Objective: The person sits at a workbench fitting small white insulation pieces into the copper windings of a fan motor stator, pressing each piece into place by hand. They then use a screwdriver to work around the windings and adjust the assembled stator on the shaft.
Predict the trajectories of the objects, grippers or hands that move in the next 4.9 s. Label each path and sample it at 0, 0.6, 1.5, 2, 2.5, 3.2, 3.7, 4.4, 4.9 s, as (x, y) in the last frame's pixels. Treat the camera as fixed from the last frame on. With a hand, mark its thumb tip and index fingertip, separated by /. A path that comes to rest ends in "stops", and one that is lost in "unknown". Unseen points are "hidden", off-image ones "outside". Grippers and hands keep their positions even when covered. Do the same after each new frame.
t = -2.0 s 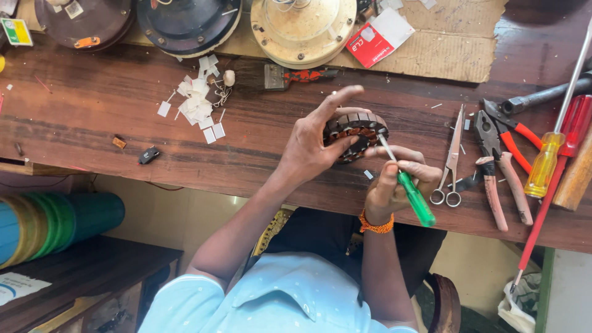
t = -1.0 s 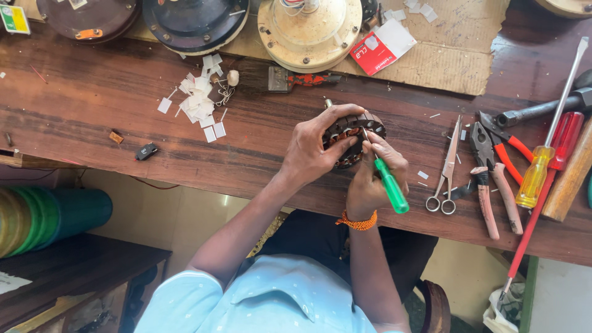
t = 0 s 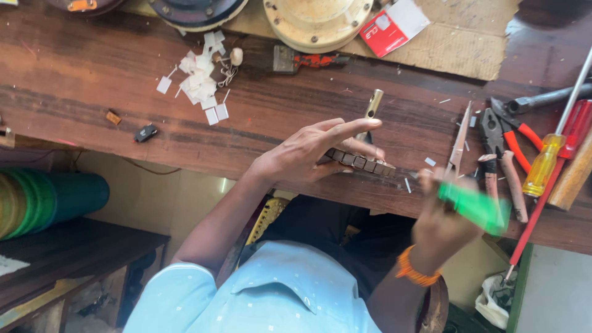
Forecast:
fan motor stator with copper windings and shaft: (361, 162) (352, 174) (368, 138) (362, 141) (367, 144) (360, 140) (360, 140) (360, 142) (371, 143)
small green-handled screwdriver: (458, 199) (410, 130) stops
small folded white insulation piece: hidden hidden (423, 171) (361, 163) (364, 165) (361, 160) (358, 160) (355, 161) (394, 150)
left hand: (347, 170)/(374, 119) (339, 183)/(357, 137) (360, 149)/(375, 123) (358, 150)/(368, 126) (352, 152)/(380, 122) (346, 151)/(365, 134) (334, 161)/(361, 145) (360, 150)/(363, 129) (368, 154)/(379, 121)
right hand: (430, 169)/(436, 172) (371, 179)/(369, 167) (425, 175)/(428, 169) (365, 158)/(372, 164) (367, 158)/(377, 162) (363, 154)/(372, 160) (360, 154)/(369, 161) (358, 156)/(367, 162) (394, 147)/(410, 152)

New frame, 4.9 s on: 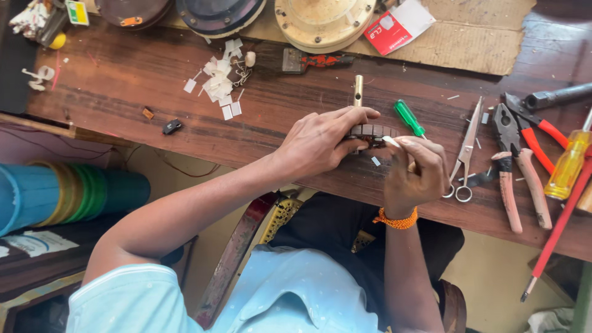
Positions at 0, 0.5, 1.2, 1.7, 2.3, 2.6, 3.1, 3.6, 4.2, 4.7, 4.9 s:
fan motor stator with copper windings and shaft: (367, 134) (369, 130) (369, 130) (372, 131) (381, 133) (382, 130) (381, 141) (367, 138) (364, 147) (359, 162) (356, 159)
small folded white insulation piece: (391, 142) (378, 139) (371, 136) hidden hidden hidden (380, 148) (370, 143) hidden hidden hidden
left hand: (364, 145)/(375, 112) (366, 142)/(373, 111) (373, 143)/(376, 111) (378, 145)/(379, 115) (381, 140)/(379, 121) (381, 139)/(379, 122) (368, 152)/(389, 129) (363, 150)/(356, 121) (362, 156)/(354, 134) (358, 171)/(352, 149) (344, 169)/(348, 144)
right hand: (391, 139)/(407, 142) (386, 143)/(383, 137) (382, 145)/(379, 137) (387, 150)/(376, 138) (392, 149)/(385, 139) (389, 143)/(380, 138) (385, 150)/(399, 146) (369, 146)/(383, 123) (370, 157)/(372, 136) (367, 173)/(368, 147) (364, 170)/(369, 146)

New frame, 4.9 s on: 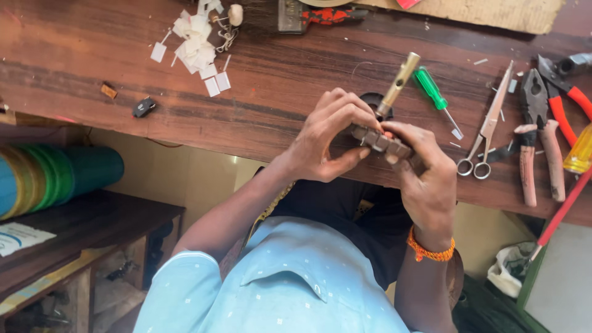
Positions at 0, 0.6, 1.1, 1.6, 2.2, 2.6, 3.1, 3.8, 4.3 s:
fan motor stator with copper windings and shaft: (377, 141) (382, 136) (380, 132) (378, 142) (374, 138) (382, 134) (385, 132) (388, 100) (390, 84)
small green-handled screwdriver: (439, 101) (439, 101) (439, 101) (439, 101) (439, 101) (439, 101) (439, 101) (441, 90) (488, 41)
left hand: (363, 153)/(372, 125) (344, 162)/(378, 124) (374, 145)/(386, 108) (368, 159)/(374, 130) (374, 160)/(375, 130) (373, 154)/(391, 124) (372, 143)/(390, 122) (376, 109)/(390, 72) (382, 84)/(392, 43)
right hand: (385, 152)/(391, 124) (384, 145)/(393, 125) (378, 143)/(391, 114) (381, 149)/(412, 118) (389, 154)/(405, 120) (400, 148)/(420, 100) (391, 138)/(408, 102) (437, 97)/(454, 65) (462, 43)/(477, 27)

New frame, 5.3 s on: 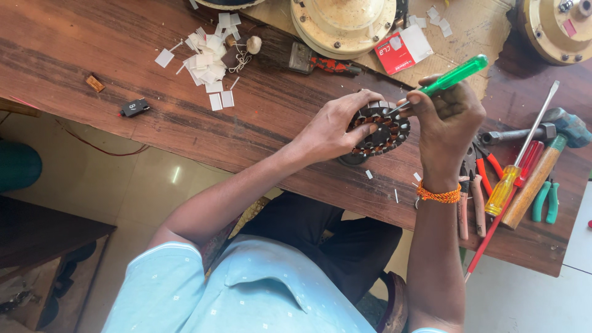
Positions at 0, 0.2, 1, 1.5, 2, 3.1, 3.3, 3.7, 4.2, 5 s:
fan motor stator with copper windings and shaft: (378, 129) (378, 127) (375, 127) (371, 129) (363, 131) (373, 130) (372, 131) (369, 130) (370, 135) (342, 186)
small green-handled screwdriver: (435, 87) (430, 87) (427, 100) (410, 86) (381, 106) (436, 135) (433, 121) (436, 138) (458, 159) (403, 138)
left hand: (374, 127)/(382, 102) (379, 127)/(380, 103) (380, 123)/(376, 96) (364, 120)/(362, 106) (364, 118)/(359, 105) (382, 125)/(377, 107) (382, 124)/(377, 105) (380, 128)/(377, 103) (373, 137)/(374, 113) (328, 203)/(370, 207)
right hand: (413, 87)/(423, 80) (404, 92)/(416, 83) (406, 97)/(416, 89) (389, 92)/(400, 84) (365, 106)/(371, 99) (417, 121)/(423, 117) (410, 115)/(418, 111) (433, 130)/(429, 126) (457, 153)/(448, 151) (347, 177)/(349, 162)

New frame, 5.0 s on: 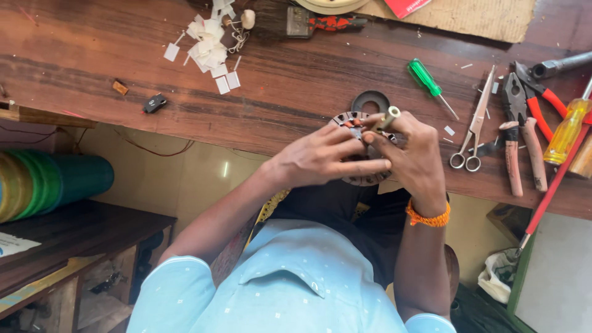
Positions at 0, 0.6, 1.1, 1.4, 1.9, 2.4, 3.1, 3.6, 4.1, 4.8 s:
fan motor stator with copper windings and shaft: (364, 148) (368, 109) stops
small flat white insulation piece: hidden hidden hidden hidden (160, 30) (160, 29) (160, 28) (161, 22) (164, 15) (141, 17)
left hand: (350, 167)/(392, 163) (207, 91)/(205, 83) (154, 46)/(154, 31) (160, 26)/outside (159, 22)/(161, 13) (226, 16)/(210, 10) (164, 11)/(172, 2) (142, 28)/outside (149, 13)/outside (87, 60)/(80, 30)
right hand: (366, 136)/(368, 119) (384, 104)/(388, 93) (436, 122)/(432, 119) (432, 126)/(428, 121) (423, 124)/(419, 122) stops

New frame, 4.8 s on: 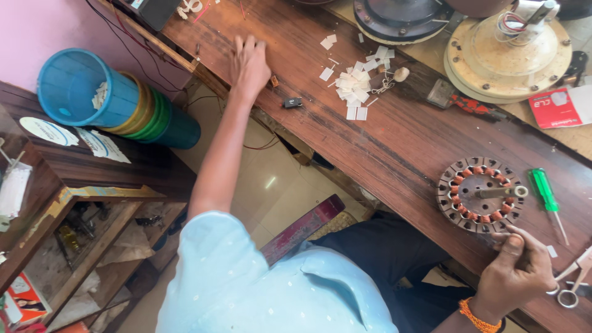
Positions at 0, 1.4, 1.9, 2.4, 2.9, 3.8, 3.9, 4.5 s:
small folded white insulation piece: hidden (303, 142) (420, 264) (425, 259) (425, 271) (477, 302) (482, 288) (472, 234)
left hand: (259, 59)/(268, 39) (292, 148)/(300, 143) (418, 264)/(421, 255) (422, 257)/(421, 255) (415, 277)/(415, 268) (438, 185)/(445, 158) (439, 180)/(459, 161) (448, 213)/(456, 202)
right hand: (516, 237)/(510, 233) (496, 255)/(486, 251) (420, 263)/(426, 262) (424, 259)/(432, 260) (427, 275)/(421, 271) (487, 308)/(486, 306) (489, 294)/(487, 291) (471, 236)/(477, 239)

